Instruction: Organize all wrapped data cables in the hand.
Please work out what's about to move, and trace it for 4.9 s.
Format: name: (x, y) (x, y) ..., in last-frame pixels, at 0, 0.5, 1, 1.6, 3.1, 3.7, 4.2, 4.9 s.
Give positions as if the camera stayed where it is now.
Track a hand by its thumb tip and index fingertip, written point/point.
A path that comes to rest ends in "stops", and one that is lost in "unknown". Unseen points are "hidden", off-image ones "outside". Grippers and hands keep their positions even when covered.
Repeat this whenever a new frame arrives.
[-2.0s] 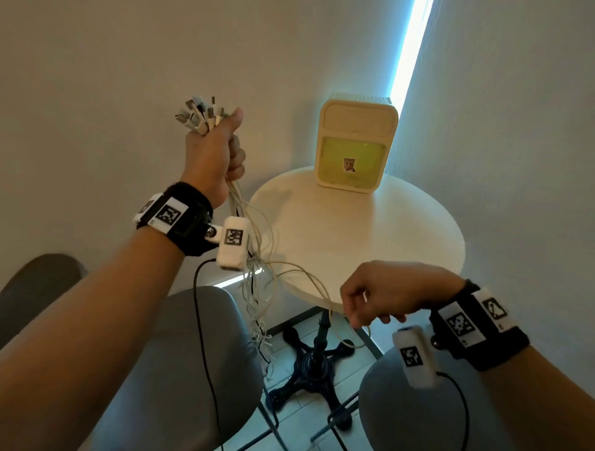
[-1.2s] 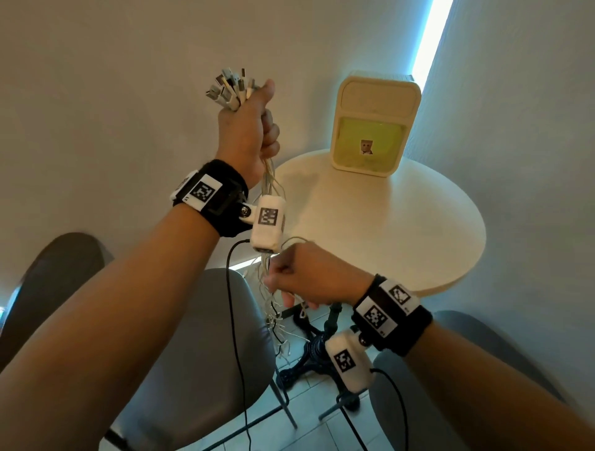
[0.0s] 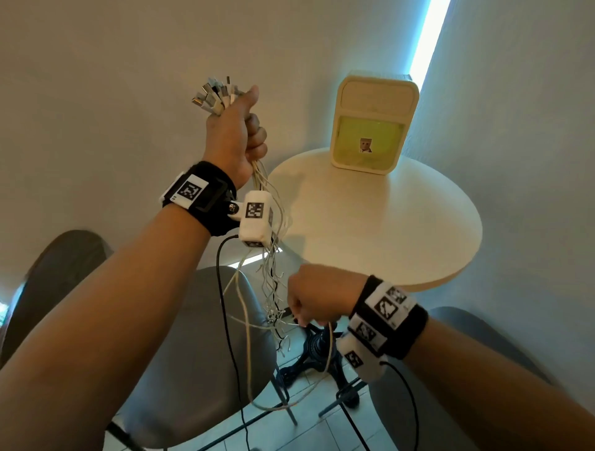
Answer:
bundle of white and black data cables: (261, 183) (271, 190) (267, 177) (278, 175) (269, 225) (290, 246) (294, 253) (309, 217)
left hand: (259, 97)/(237, 117) (275, 98)/(251, 123) (260, 79)/(240, 102) (279, 76)/(255, 100) (285, 138)/(255, 159) (313, 192)/(308, 194) (318, 186)/(318, 197) (337, 139)/(318, 154)
right hand: (299, 317)/(304, 317) (280, 247)/(287, 251) (280, 278)/(286, 280) (258, 274)/(286, 285) (328, 326)/(335, 333) (287, 185)/(292, 180) (293, 165)/(290, 174) (320, 138)/(292, 161)

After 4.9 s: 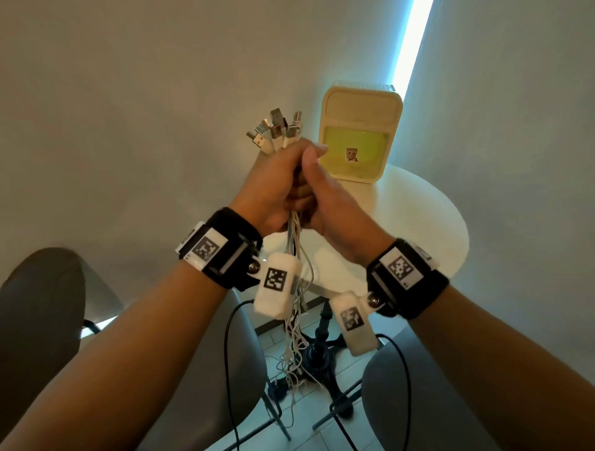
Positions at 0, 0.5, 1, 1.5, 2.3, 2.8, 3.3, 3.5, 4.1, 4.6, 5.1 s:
bundle of white and black data cables: (295, 232) (284, 202) (281, 185) (284, 208) (346, 254) (319, 216) (311, 210) (316, 209) (319, 175) (343, 161) (336, 216)
left hand: (321, 152)/(302, 168) (303, 122)/(277, 127) (297, 81)/(265, 90) (315, 104)/(282, 119) (307, 198)/(292, 204) (315, 145)/(300, 167) (302, 111)/(295, 131) (305, 124)/(295, 145) (319, 119)/(310, 141) (304, 143)/(291, 171) (318, 164)/(315, 175)
right hand: (303, 152)/(276, 174) (294, 209)/(295, 225) (293, 275)/(297, 282) (282, 168)/(274, 197) (318, 175)/(310, 203) (319, 196)/(307, 189) (304, 273)/(301, 260) (322, 209)/(335, 171) (318, 180)/(307, 203) (347, 170)/(341, 204) (339, 154)/(320, 185)

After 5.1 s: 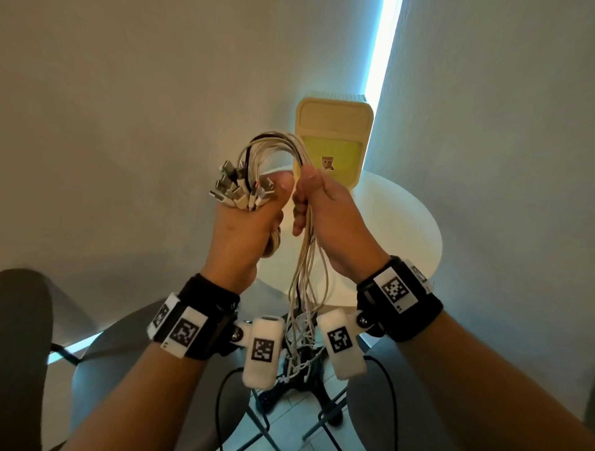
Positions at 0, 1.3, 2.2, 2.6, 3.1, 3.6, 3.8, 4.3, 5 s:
bundle of white and black data cables: (308, 228) (299, 195) (286, 231) (307, 209) (301, 201) (296, 197) (298, 198) (295, 187) (283, 180)
left hand: (286, 178)/(286, 188) (287, 149)/(287, 162) (309, 178)/(310, 190) (310, 181)/(308, 186) (283, 136)/(281, 152) (286, 116)/(286, 125) (291, 123)/(290, 134) (281, 107)/(280, 119) (270, 87)/(267, 102)
right hand: (308, 167)/(292, 198) (317, 202)/(314, 232) (303, 186)/(298, 221) (310, 213)/(304, 239) (319, 224)/(302, 245) (312, 286)/(305, 283) (311, 295)/(302, 284) (313, 266)/(324, 257) (314, 299)/(314, 286)

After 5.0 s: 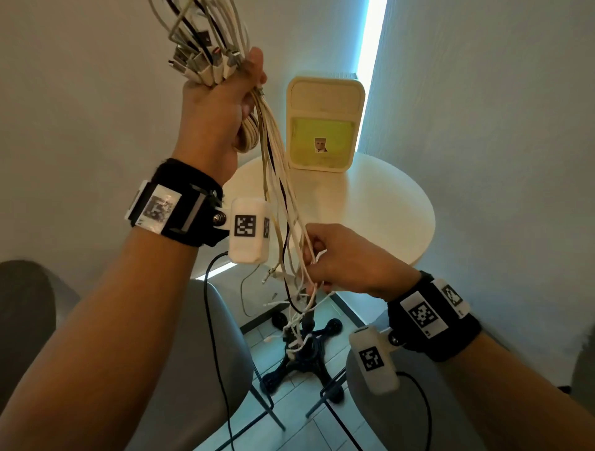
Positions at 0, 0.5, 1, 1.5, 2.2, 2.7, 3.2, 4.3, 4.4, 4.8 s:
bundle of white and black data cables: (274, 158) (268, 165) (265, 167) (270, 156) (317, 217) (270, 186) (298, 150) (267, 138) (271, 148) (300, 156)
left hand: (257, 61)/(254, 77) (251, 64)/(248, 77) (257, 93)/(254, 101) (259, 109)/(257, 114) (288, 174)/(286, 186) (288, 137)/(294, 145) (287, 93)/(291, 92) (258, 69)/(263, 69) (267, 89)/(272, 91) (291, 124)/(287, 140)
right hand: (310, 275)/(308, 263) (289, 339)/(276, 296) (321, 218)/(316, 210) (276, 163)/(277, 195) (330, 122)/(322, 150) (284, 147)/(278, 174) (306, 193)/(294, 192) (323, 221)/(315, 198) (323, 168)/(320, 150) (294, 158)/(292, 184)

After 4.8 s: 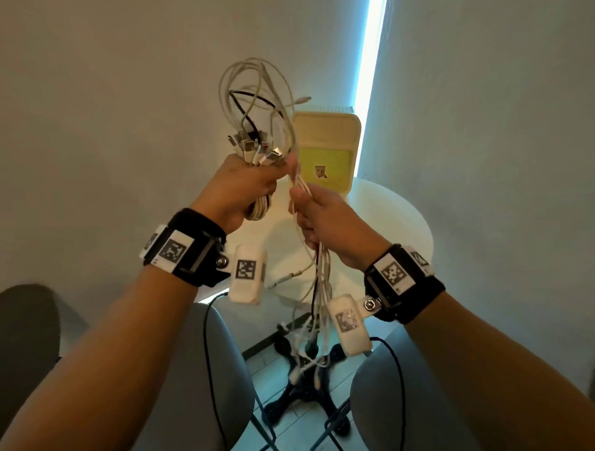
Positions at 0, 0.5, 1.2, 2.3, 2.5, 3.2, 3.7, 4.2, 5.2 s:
bundle of white and black data cables: (299, 186) (304, 221) (321, 245) (299, 238) (308, 249) (357, 232) (380, 231) (367, 215) (321, 226)
left hand: (291, 158)/(288, 171) (267, 206)/(253, 202) (286, 188)/(267, 192) (290, 117)/(271, 139) (292, 118)/(276, 137) (273, 132)/(264, 145) (296, 175)/(279, 194) (303, 149)/(299, 184) (298, 137)/(313, 169)
right hand: (294, 187)/(293, 212) (314, 201)/(326, 167) (292, 198)/(300, 207) (298, 172)/(306, 144) (268, 167)/(266, 192) (288, 170)/(302, 197) (299, 185)/(318, 207) (302, 151)/(312, 179) (309, 142)/(307, 169)

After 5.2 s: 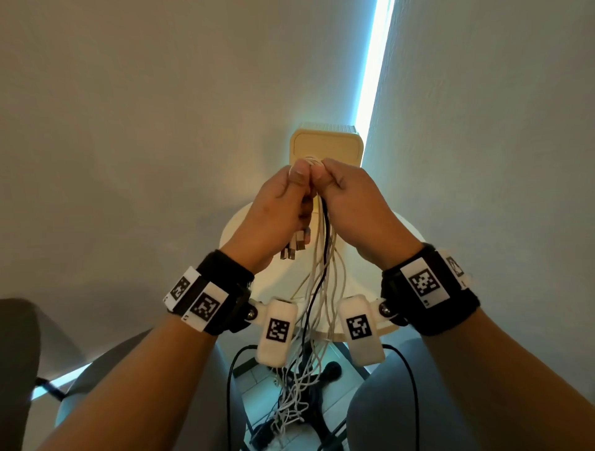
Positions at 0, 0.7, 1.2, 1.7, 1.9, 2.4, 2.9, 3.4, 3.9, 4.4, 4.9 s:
bundle of white and black data cables: (324, 251) (320, 252) (305, 263) (305, 262) (307, 262) (306, 261) (308, 285) (295, 281) (313, 279) (346, 289) (351, 280)
left hand: (304, 161)/(318, 192) (313, 182)/(310, 207) (329, 224)/(321, 216) (309, 207)/(305, 216) (312, 206)/(307, 216) (310, 198)/(314, 218) (346, 234)/(340, 240) (320, 224)/(310, 237) (287, 152)/(275, 188) (303, 189)/(277, 210) (332, 247)/(308, 245)
right hand: (314, 165)/(311, 191) (321, 162)/(311, 183) (307, 191)/(293, 202) (300, 185)/(313, 182) (306, 174)/(306, 172) (308, 165)/(299, 167) (297, 126)/(283, 174) (303, 139)/(289, 169) (277, 230)/(283, 253) (294, 240)/(307, 247) (309, 234)/(302, 230)

